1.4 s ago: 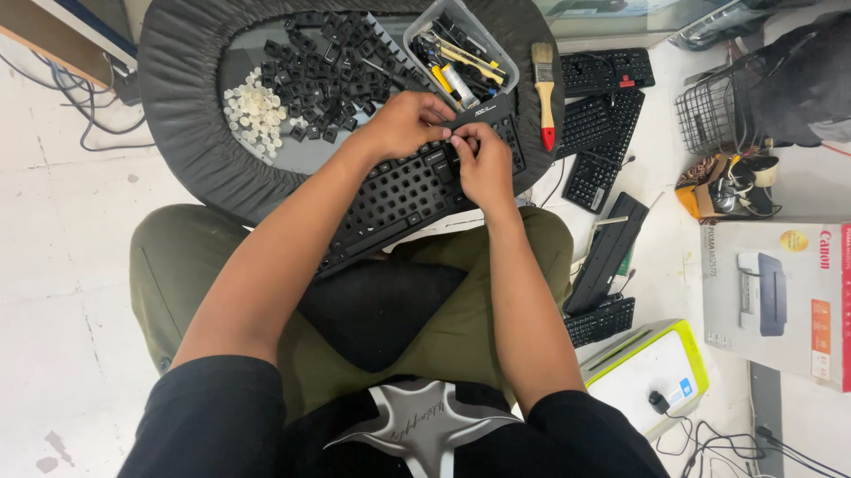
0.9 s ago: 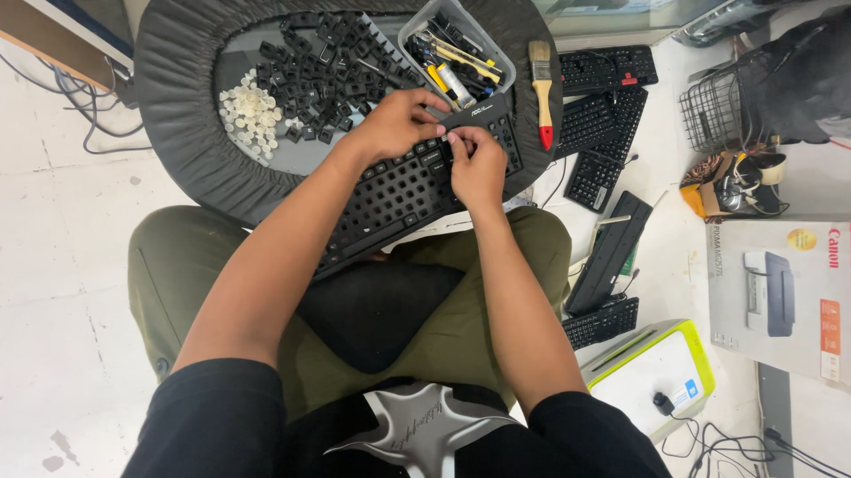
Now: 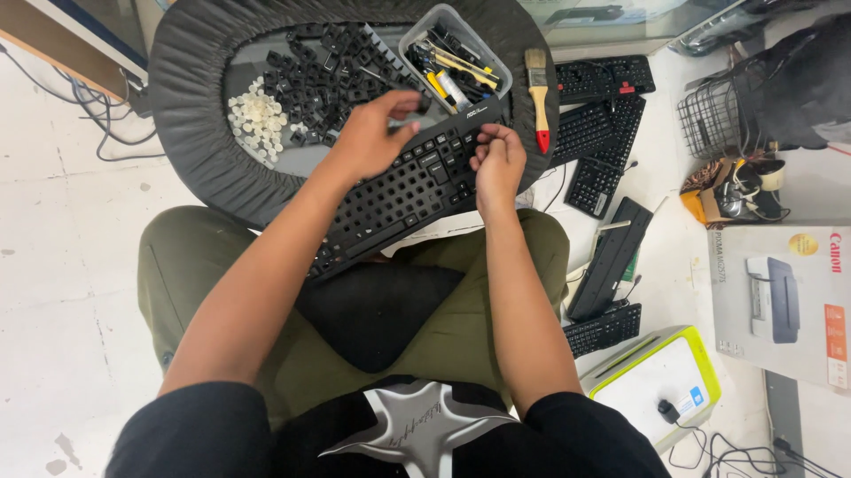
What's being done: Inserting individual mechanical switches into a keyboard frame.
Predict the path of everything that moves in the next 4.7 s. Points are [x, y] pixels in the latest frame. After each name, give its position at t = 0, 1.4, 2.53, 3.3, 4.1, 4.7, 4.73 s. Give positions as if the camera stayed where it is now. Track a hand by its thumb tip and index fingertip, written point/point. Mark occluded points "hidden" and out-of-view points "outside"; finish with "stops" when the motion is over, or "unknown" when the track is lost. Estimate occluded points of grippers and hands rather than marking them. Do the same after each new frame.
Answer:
black keyboard frame with missing keys: [399, 194] [381, 207] [364, 197] stops
small black keycap: hidden hidden hidden [493, 153] [481, 147] [474, 145] [474, 145]
left hand: [417, 127]/[419, 94] [290, 239]/[269, 223] [253, 212]/[223, 203] [387, 213]/[343, 175] stops
right hand: [495, 146]/[484, 131] [411, 156]/[418, 141] [520, 133]/[533, 126] [490, 161]/[495, 144] [485, 153]/[485, 137] [477, 150]/[473, 143] [478, 149]/[474, 141]

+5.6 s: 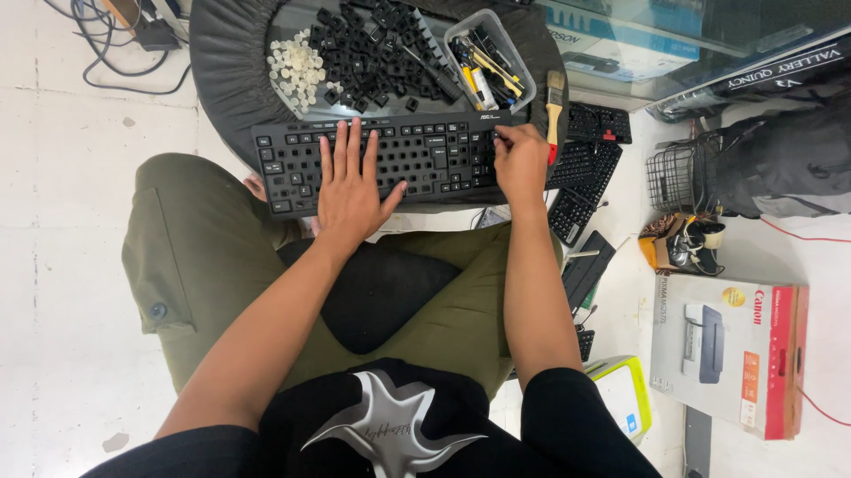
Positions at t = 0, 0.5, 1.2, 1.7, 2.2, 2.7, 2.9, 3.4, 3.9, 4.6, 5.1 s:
small black keycap: [497, 135] [498, 135] [493, 134] [494, 136] [490, 140] [479, 145] [481, 144] [488, 145] [491, 141] [481, 132] [476, 123]
left hand: [407, 183]/[376, 133] [407, 183]/[376, 133] [407, 183]/[376, 132] [407, 182]/[376, 133] [409, 181]/[378, 132] [422, 126]/[410, 98] [468, 114]/[464, 111] [514, 111]/[487, 110] [532, 103]/[480, 103] [520, 100]/[471, 96] [479, 104]/[466, 110]
right hand: [497, 142]/[495, 129] [495, 143]/[498, 129] [491, 141]/[496, 130] [493, 142]/[496, 135] [490, 146]/[491, 136] [475, 153]/[483, 137] [477, 153]/[487, 137] [478, 151]/[496, 136] [480, 147]/[497, 136] [477, 135]/[488, 129] [480, 128]/[482, 123]

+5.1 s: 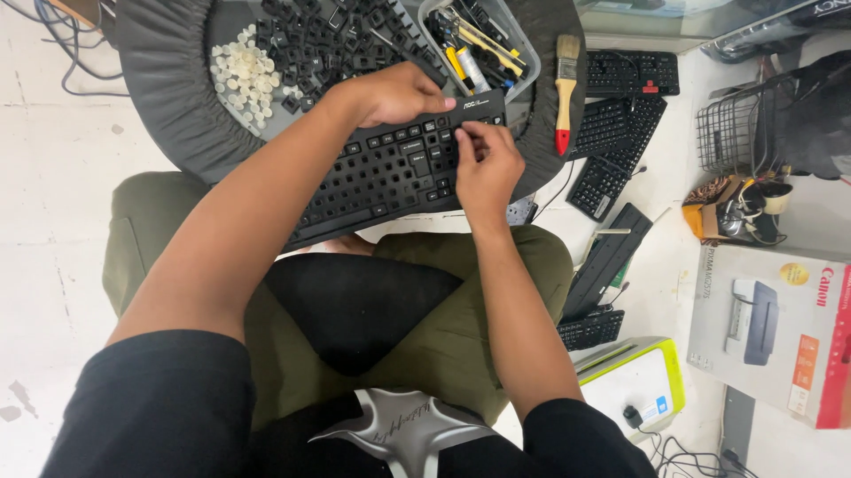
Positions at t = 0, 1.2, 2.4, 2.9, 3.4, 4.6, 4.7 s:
small black keycap: [456, 126] [438, 119] hidden hidden hidden hidden hidden
left hand: [456, 105]/[446, 108] [443, 117]/[443, 107] [344, 143]/[346, 116] [146, 217]/[133, 191] [138, 187]/[133, 170] [167, 127]/[154, 141] [167, 127]/[155, 140]
right hand: [461, 132]/[462, 126] [442, 125]/[444, 117] [529, 127]/[531, 122] [542, 137]/[536, 132] [510, 111]/[503, 109] [395, 88]/[392, 70] [389, 82]/[388, 65]

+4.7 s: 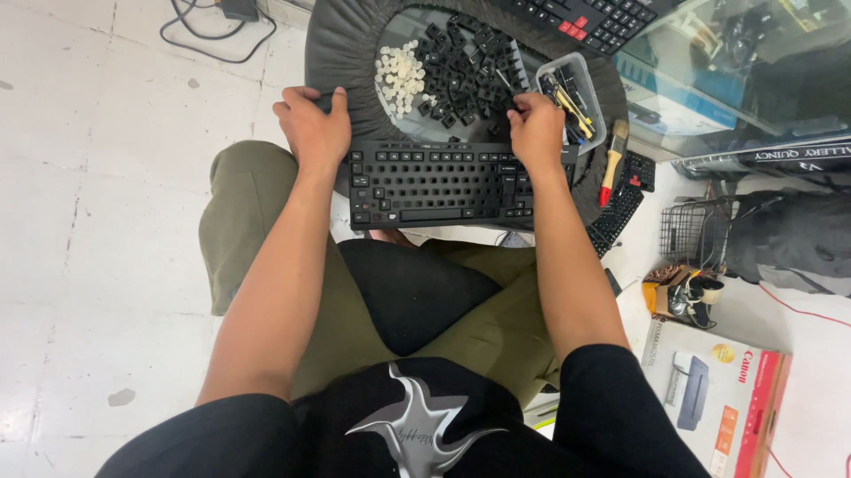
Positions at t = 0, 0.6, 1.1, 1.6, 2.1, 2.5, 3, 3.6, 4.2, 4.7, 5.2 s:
small black keycap: [513, 108] [536, 150] [564, 170] [555, 153] [546, 158] [509, 176] [519, 178] [535, 171] [527, 167] [516, 155] [510, 165]
left hand: [337, 90]/[315, 98] [354, 102]/[326, 97] [355, 126]/[333, 109] [369, 176]/[333, 167] [367, 182]/[337, 175] [398, 200]/[389, 210] [452, 223]/[441, 227] [440, 213]/[433, 215] [438, 211]/[431, 214] stops
right hand: [512, 110]/[514, 97] [542, 163]/[548, 136] [564, 180]/[576, 169] [554, 159]/[565, 149] [543, 161]/[559, 150] [505, 184]/[515, 169] [514, 185]/[525, 167] [530, 176]/[543, 163] [521, 172]/[531, 160] [510, 162]/[522, 146] [505, 173]/[522, 154]

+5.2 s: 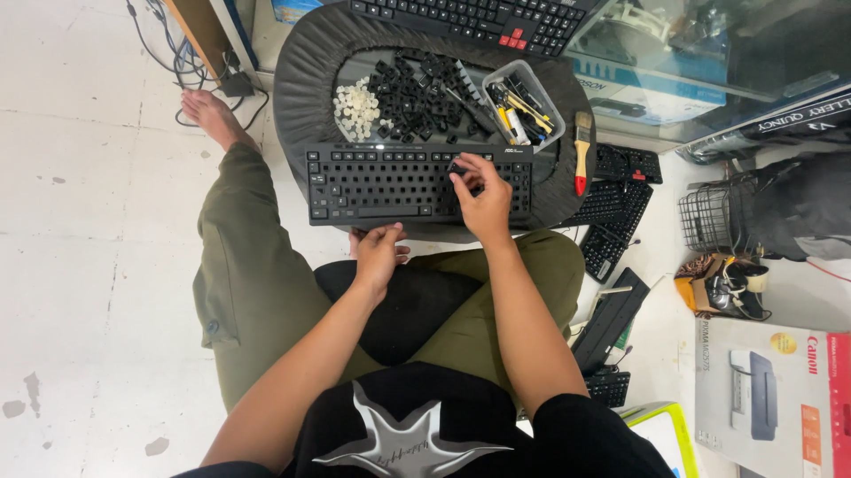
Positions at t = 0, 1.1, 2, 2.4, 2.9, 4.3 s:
small black keycap: [456, 169] [463, 180] [466, 179] [447, 190] [498, 167] hidden
right hand: [454, 176]/[464, 157] [472, 184]/[466, 171] [473, 184]/[468, 171] [444, 197]/[447, 182] [506, 171]/[502, 160] [441, 129]/[442, 112]

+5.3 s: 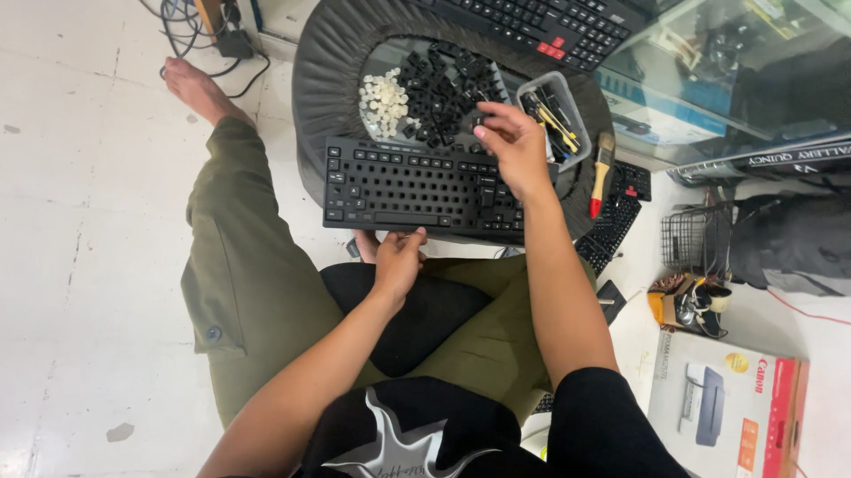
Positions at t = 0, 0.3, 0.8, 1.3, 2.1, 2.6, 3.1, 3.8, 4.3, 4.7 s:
wide black keycap: [479, 121] [502, 160] [495, 219] [465, 240] [424, 234] [429, 229] [348, 199] [350, 193] [342, 194] [340, 192]
left hand: [423, 231]/[417, 235] [424, 232]/[416, 236] [466, 237]/[465, 237] [459, 240]/[457, 235] [413, 237]/[413, 225] [416, 235]/[414, 220] [319, 189]/[316, 183] [333, 195]/[325, 187] stops
right hand: [476, 130]/[482, 104] [504, 168]/[509, 144] [512, 221]/[507, 216] [467, 252]/[471, 236] [432, 244]/[426, 235] [433, 237]/[431, 225] [342, 207]/[338, 195] [344, 205]/[339, 195] [345, 201]/[338, 196] [355, 192]/[350, 186]

